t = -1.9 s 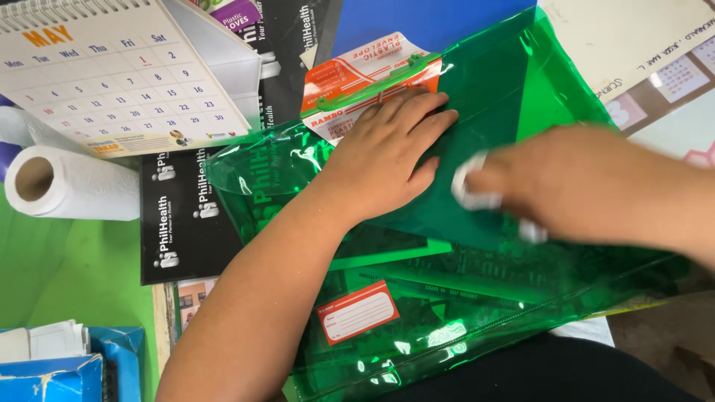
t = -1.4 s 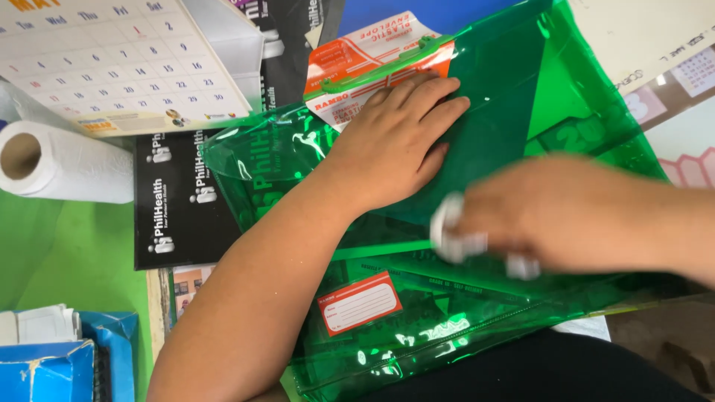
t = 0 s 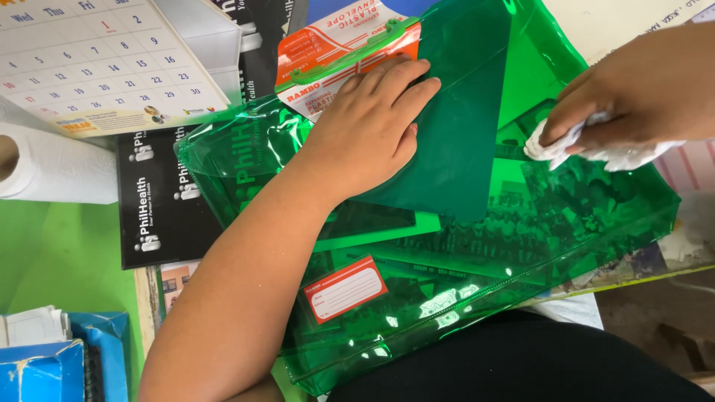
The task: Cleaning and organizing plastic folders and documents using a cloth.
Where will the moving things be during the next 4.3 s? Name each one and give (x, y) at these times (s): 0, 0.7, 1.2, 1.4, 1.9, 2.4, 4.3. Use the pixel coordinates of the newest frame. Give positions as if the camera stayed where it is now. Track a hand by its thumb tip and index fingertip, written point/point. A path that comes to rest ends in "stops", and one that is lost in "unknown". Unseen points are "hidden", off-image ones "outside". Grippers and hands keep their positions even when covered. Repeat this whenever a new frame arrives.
green translucent plastic envelope: (430, 195) (431, 203) (419, 208) (419, 208) (417, 207) (418, 189) hidden
crumpled white cloth: (581, 143) (465, 141) (452, 167) (450, 167) (450, 167) (507, 54) hidden
left hand: (409, 125)/(432, 84) (351, 92)/(348, 77) (358, 94)/(354, 78) (358, 93)/(354, 76) (356, 93)/(352, 75) (328, 76)/(339, 55) unknown
right hand: (581, 143)/(546, 152) (466, 155)/(439, 139) (450, 180)/(422, 166) (449, 180)/(421, 165) (446, 178)/(417, 164) (500, 53)/(483, 20) unknown

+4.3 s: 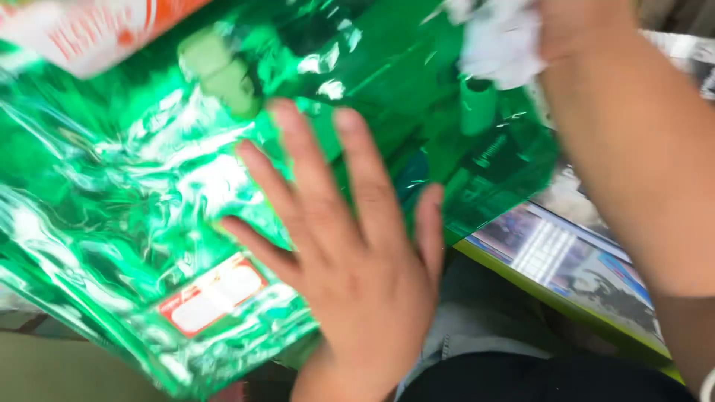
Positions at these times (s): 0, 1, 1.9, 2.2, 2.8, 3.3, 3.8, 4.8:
green translucent plastic envelope: (246, 168) (278, 181) hidden hidden hidden hidden hidden hidden
left hand: (446, 184)/(352, 114) (713, 168)/outside outside outside outside outside outside outside

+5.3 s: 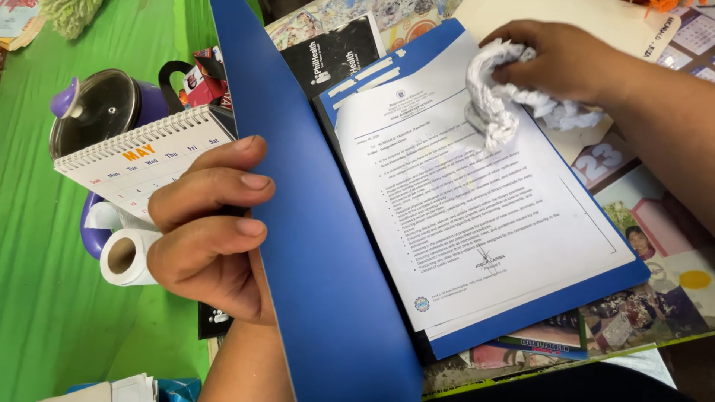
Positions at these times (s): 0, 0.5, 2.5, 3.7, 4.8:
crumpled white cloth: (514, 95) (522, 75) (451, 103) (416, 163) (419, 201)
blue folder with black spine: (374, 223) (377, 231) (490, 243) (485, 234) (482, 239)
white printed document: (469, 184) (472, 204) hidden hidden hidden
left hand: (257, 226)/(248, 235) (281, 226)/(266, 235) (451, 241)/(458, 192) (470, 237)/(447, 228) (406, 166)/(409, 136)
right hand: (499, 76)/(486, 49) (504, 64)/(526, 52) (464, 114)/(439, 75) (422, 180)/(414, 164) (432, 213)/(416, 206)

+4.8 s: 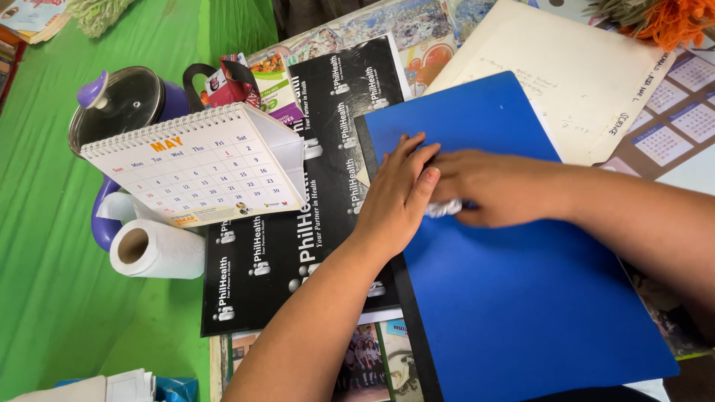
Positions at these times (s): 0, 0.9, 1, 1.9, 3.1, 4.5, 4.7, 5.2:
crumpled white cloth: (442, 207) (444, 138) (443, 139) (444, 141) (459, 110) (391, 230) (391, 199) (472, 91)
blue folder with black spine: (505, 246) (506, 247) (506, 246) (506, 247) (501, 250) (496, 238) (498, 238) (505, 230)
left hand: (435, 171)/(436, 144) (441, 172)/(429, 139) (441, 173)/(430, 139) (452, 203)/(442, 158) (445, 194)/(430, 164) (339, 132)/(397, 118) (345, 129)/(399, 121) (432, 173)/(425, 146)
right hand: (455, 219)/(439, 211) (452, 152)/(436, 132) (452, 155)/(436, 135) (448, 154)/(431, 133) (468, 121)/(460, 104) (421, 239)/(391, 233) (420, 211)/(395, 203) (481, 110)/(472, 89)

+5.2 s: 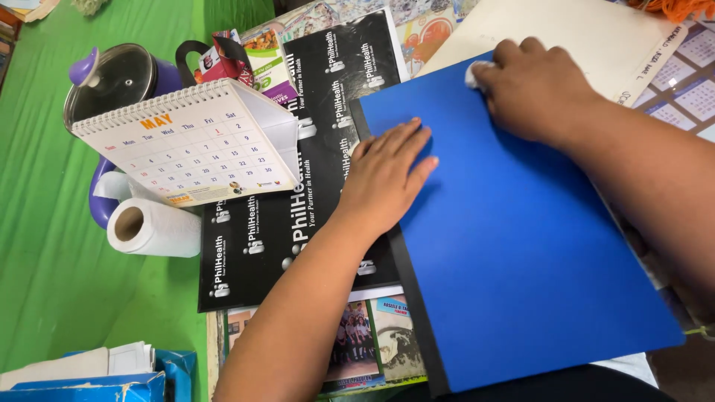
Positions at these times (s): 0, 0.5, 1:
crumpled white cloth: (477, 74) (403, 246) (407, 260)
blue folder with black spine: (508, 218) (472, 214) (475, 211)
left hand: (434, 160)/(427, 132) (399, 130)/(401, 142) (397, 128)/(406, 135)
right hand: (486, 94)/(477, 72) (436, 250)/(407, 250) (433, 265)/(407, 269)

